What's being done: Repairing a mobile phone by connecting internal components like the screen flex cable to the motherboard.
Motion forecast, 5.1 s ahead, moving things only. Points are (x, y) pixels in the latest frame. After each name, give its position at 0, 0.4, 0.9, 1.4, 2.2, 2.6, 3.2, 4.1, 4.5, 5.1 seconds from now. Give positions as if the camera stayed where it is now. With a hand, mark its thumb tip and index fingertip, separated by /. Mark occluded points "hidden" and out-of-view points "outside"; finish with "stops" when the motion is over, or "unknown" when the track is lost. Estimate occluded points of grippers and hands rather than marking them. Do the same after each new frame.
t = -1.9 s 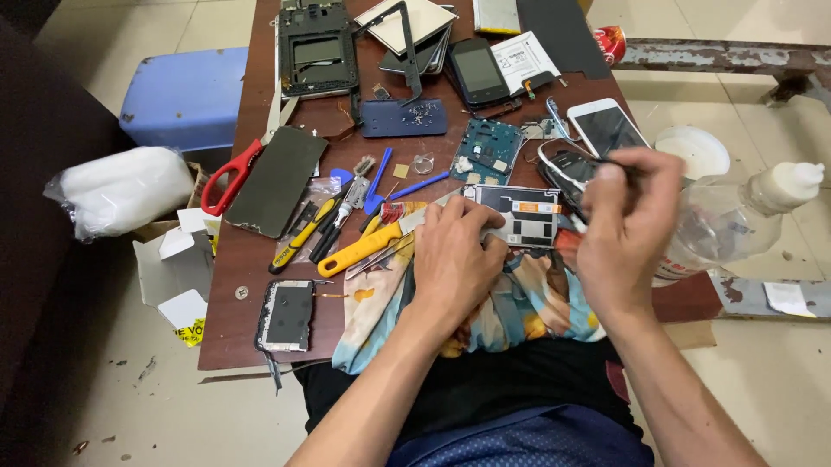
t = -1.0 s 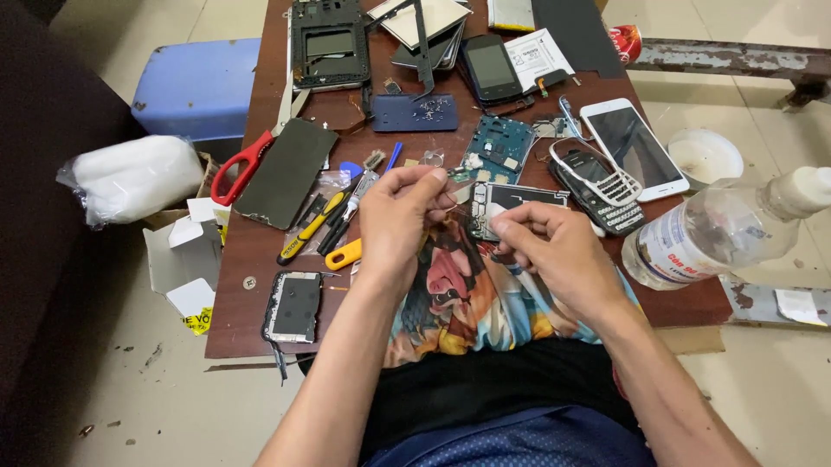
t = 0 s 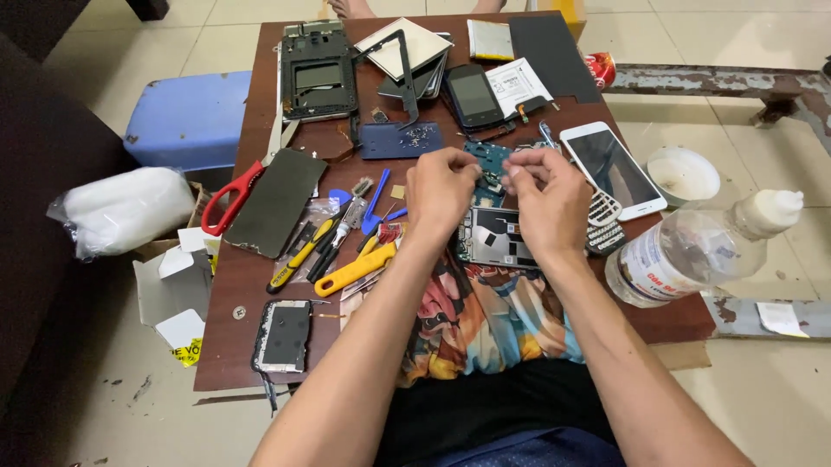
silver and black phone midframe: (506, 239) (506, 239) (500, 230) (498, 231) (504, 233) (506, 232) (498, 233) (503, 229) (503, 223) (504, 218)
left hand: (472, 171)/(475, 165) (444, 216)/(446, 208) (449, 247)/(456, 237) (468, 254)/(456, 245) (450, 265)/(469, 258) (455, 264)/(456, 256) (454, 254)/(448, 261) (447, 244)/(450, 249) (459, 245)/(462, 263) (459, 235)/(467, 251)
right hand: (514, 174)/(505, 158) (515, 217)/(506, 205) (458, 261)/(462, 242) (497, 241)/(487, 223) (501, 239)/(489, 225) (502, 238)/(490, 226) (481, 258)/(471, 235) (467, 259)/(468, 247) (469, 257)/(469, 245) (469, 248)/(472, 244)

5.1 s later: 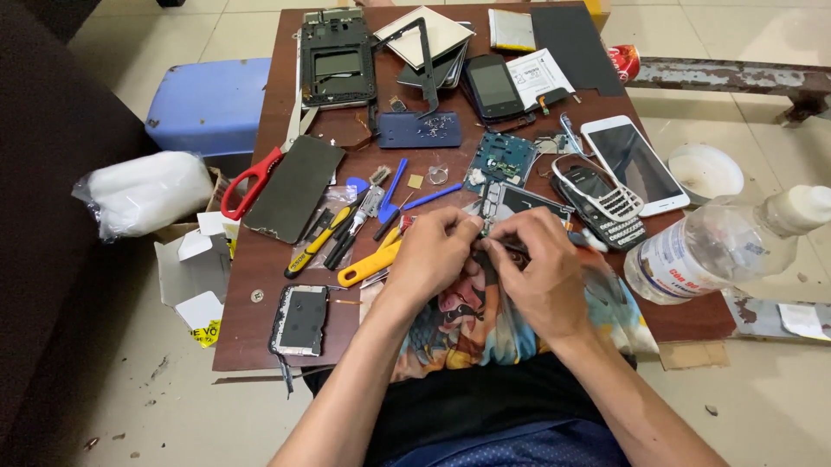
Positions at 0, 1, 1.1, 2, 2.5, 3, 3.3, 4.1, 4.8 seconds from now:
silver and black phone midframe: (525, 213) (529, 252) (528, 253) (527, 257) (519, 256) stops
left hand: (479, 229)/(485, 246) (479, 227)/(490, 228) (478, 230)/(489, 229) (489, 222)/(489, 227) (376, 202)/(362, 196) (369, 202)/(359, 197) (376, 210)/(379, 200) (360, 191)/(371, 184) (345, 185)/(344, 178)
right hand: (487, 243)/(491, 238) (534, 243)/(525, 233) (531, 246)/(522, 241) (524, 234)/(520, 244) (509, 231)/(513, 233) (517, 234)/(522, 233) stops

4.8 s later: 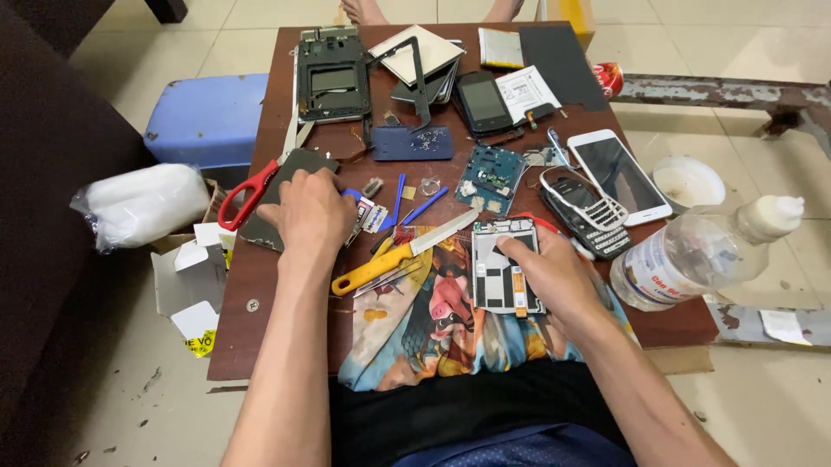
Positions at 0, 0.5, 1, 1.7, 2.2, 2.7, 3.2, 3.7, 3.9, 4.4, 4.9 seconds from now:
silver and black phone midframe: (506, 266) (507, 268) (509, 270) (511, 289) (508, 289) (508, 287) (493, 308) stops
blue triangular pry pick: (351, 195) hidden hidden (474, 235) (477, 242) (472, 239) (464, 232) (337, 203) (342, 208) hidden hidden
left hand: (338, 196)/(337, 189) (345, 196)/(333, 186) (350, 175)/(338, 172) (466, 243)/(468, 224) (466, 238)/(465, 232) (466, 251)/(473, 231) (466, 239)/(472, 229) (333, 210)/(327, 196) (332, 211)/(326, 204) (357, 217)/(357, 208) (374, 227)/(362, 222)
right hand: (501, 245)/(506, 243) (502, 246)/(507, 241) (498, 250)/(504, 244) (512, 256)/(511, 239) (489, 253)/(501, 236) (492, 250)/(500, 239) (476, 252)/(497, 252) (482, 258)/(485, 253) stops

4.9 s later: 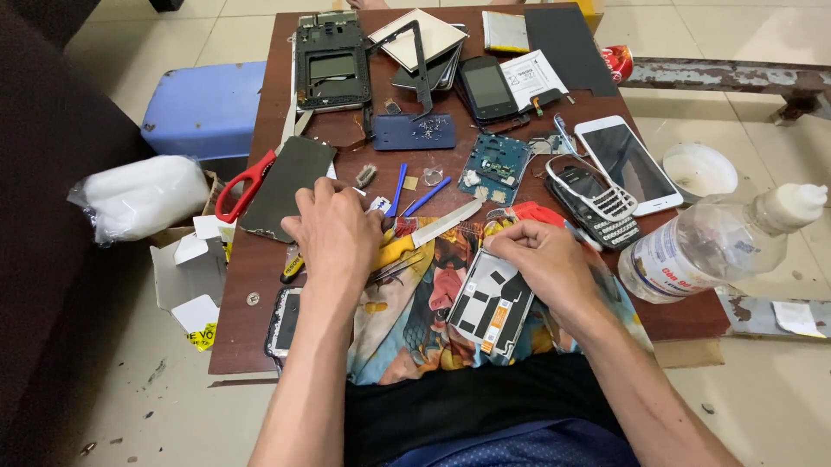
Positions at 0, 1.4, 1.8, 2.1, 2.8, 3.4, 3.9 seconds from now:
left hand: (375, 219)/(363, 215) (371, 208)/(371, 200) (353, 216)/(357, 208) (364, 235)/(359, 233) (352, 219)/(354, 222) (474, 240)/(473, 240) (473, 244)/(474, 251)

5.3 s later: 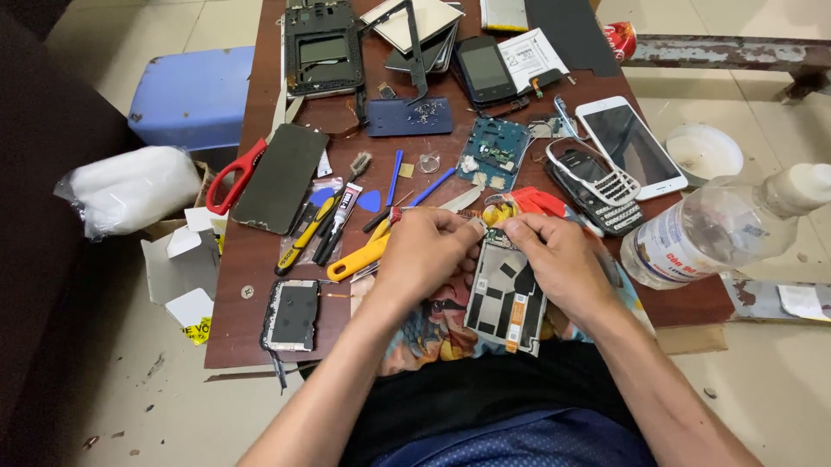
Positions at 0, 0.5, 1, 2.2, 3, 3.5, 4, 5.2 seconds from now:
silver and black phone midframe: (508, 292) (503, 293) (512, 294) (500, 278) (501, 278) (507, 286) (504, 289) (453, 233)
razor blade: (476, 226) (477, 228) (477, 230) hidden hidden (457, 229) stops
left hand: (477, 238)/(479, 251) (485, 231)/(484, 239) (472, 238)/(478, 251) (465, 234)/(459, 223) (466, 240)/(461, 233) (491, 255)/(483, 254) (490, 264)/(481, 260) (487, 244)/(483, 246)
right hand: (509, 225)/(493, 230) (511, 224)/(493, 235) (508, 226)/(495, 238) (521, 246)/(499, 206) (512, 241)/(510, 216) (506, 241)/(493, 224) (505, 248)/(503, 240) (523, 227)/(505, 202)

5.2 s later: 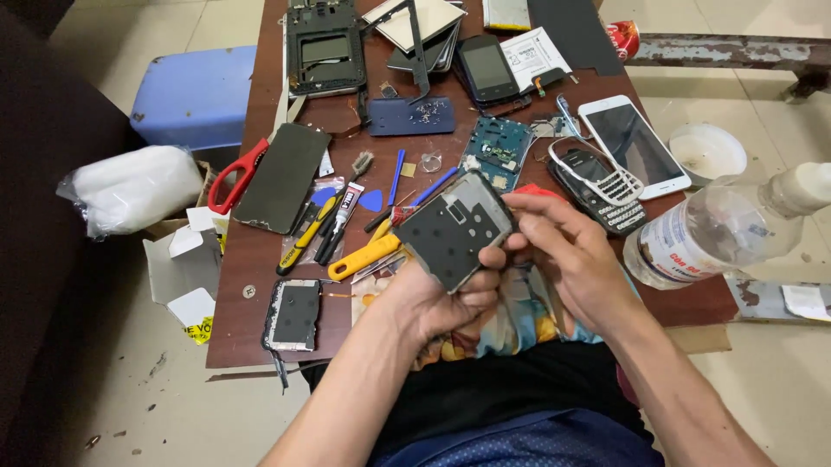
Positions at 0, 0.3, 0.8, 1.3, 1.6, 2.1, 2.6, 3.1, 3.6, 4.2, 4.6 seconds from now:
silver and black phone midframe: (456, 231) (457, 237) (457, 241) (528, 231) (529, 232) (552, 235) (545, 243) (549, 246) (551, 248) (543, 249) (544, 249)
left hand: (490, 242)/(486, 244) (486, 249)/(487, 248) (485, 251)/(482, 257) (481, 257)/(503, 271) (424, 221)/(424, 220) (407, 251)/(401, 251) (502, 210)/(514, 188) (532, 218)/(529, 211) (533, 207)/(535, 208) (515, 205)/(511, 215) (514, 210)/(515, 210)
right hand: (527, 225)/(509, 199) (523, 229)/(513, 213) (517, 234)/(509, 219) (573, 210)/(554, 210) (576, 205)/(578, 205) (593, 182)/(527, 187) (591, 166)/(506, 187) (601, 174)/(531, 202) (581, 184)/(544, 213) (570, 182)/(530, 218) (571, 184)/(529, 215)

